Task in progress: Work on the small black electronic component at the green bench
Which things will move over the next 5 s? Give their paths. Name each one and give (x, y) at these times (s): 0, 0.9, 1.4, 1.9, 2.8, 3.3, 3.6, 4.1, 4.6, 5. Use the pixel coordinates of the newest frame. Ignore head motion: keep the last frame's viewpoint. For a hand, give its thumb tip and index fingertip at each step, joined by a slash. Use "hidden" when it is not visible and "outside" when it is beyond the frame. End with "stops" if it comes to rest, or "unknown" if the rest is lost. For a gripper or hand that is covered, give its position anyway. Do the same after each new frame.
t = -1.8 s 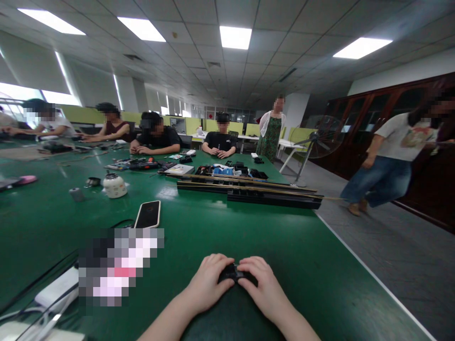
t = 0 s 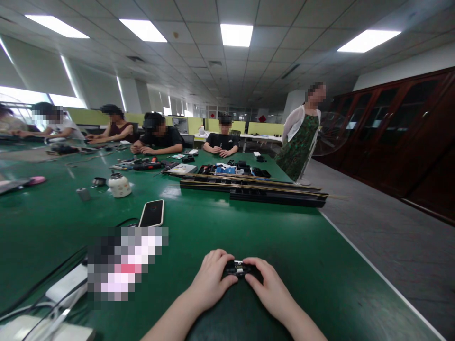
small gray scroll wheel: (238, 265) (239, 264) (239, 266) (238, 265) (255, 253) (261, 252) (266, 248) (266, 246) (263, 248) (249, 255)
right hand: (248, 275)/(242, 264) (248, 275)/(243, 262) (243, 282)/(240, 272) (243, 278)/(239, 272) (255, 256)/(256, 249) (264, 250)/(261, 246) (267, 248)/(264, 246) (268, 247)/(264, 245) (266, 248)/(264, 244) (251, 261)/(250, 253)

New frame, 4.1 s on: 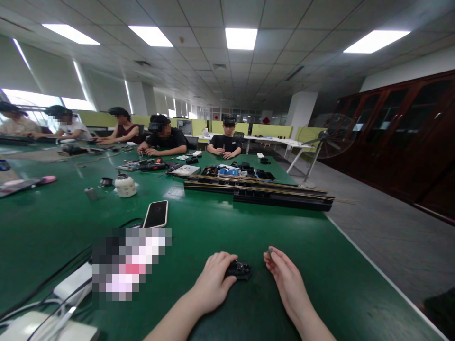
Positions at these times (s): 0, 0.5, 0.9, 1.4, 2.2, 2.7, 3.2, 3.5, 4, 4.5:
small gray scroll wheel: (270, 250) (267, 252) (253, 259) (241, 267) (241, 266) (242, 265) (242, 266) stops
left hand: (231, 278)/(239, 260) (231, 277)/(239, 262) (232, 278)/(239, 262) (233, 279)/(240, 264) (231, 270)/(238, 258) (231, 267)/(238, 258) (234, 280)/(238, 259) (235, 281)/(239, 262) (237, 289)/(240, 268) (234, 285)/(241, 268)
right hand: (272, 251)/(269, 248) (270, 252)/(268, 248) (255, 265)/(254, 256) (245, 283)/(240, 274) (250, 277)/(245, 265) (251, 276)/(246, 265) (250, 277)/(246, 265) (250, 279)/(245, 265) (247, 288)/(243, 278) (247, 281)/(243, 274)

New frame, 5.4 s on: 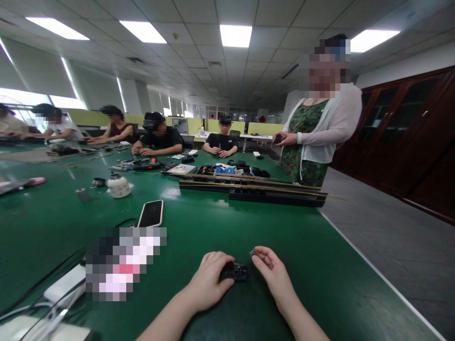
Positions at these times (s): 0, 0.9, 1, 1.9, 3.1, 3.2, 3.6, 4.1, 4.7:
small gray scroll wheel: (252, 253) (261, 247) (264, 246) (268, 246) (245, 259) (244, 260) (237, 266) stops
right hand: (253, 256)/(254, 250) (266, 247)/(264, 244) (267, 246)/(265, 244) (271, 245)/(269, 244) (247, 262)/(246, 254) (246, 265)/(245, 256) (241, 277)/(237, 270) (239, 281)/(236, 273) (244, 284)/(237, 268)

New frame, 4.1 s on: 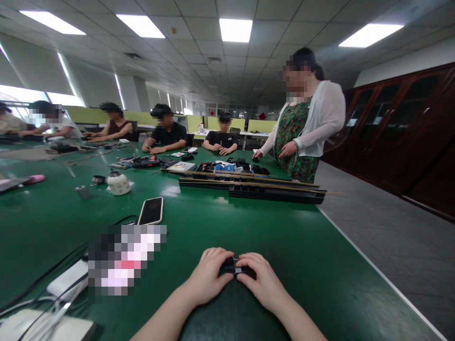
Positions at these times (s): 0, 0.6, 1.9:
left hand: (230, 274)/(235, 257) (230, 277)/(235, 255) (226, 265)/(233, 253)
right hand: (239, 276)/(235, 268) (243, 278)/(237, 263) (242, 272)/(238, 259)

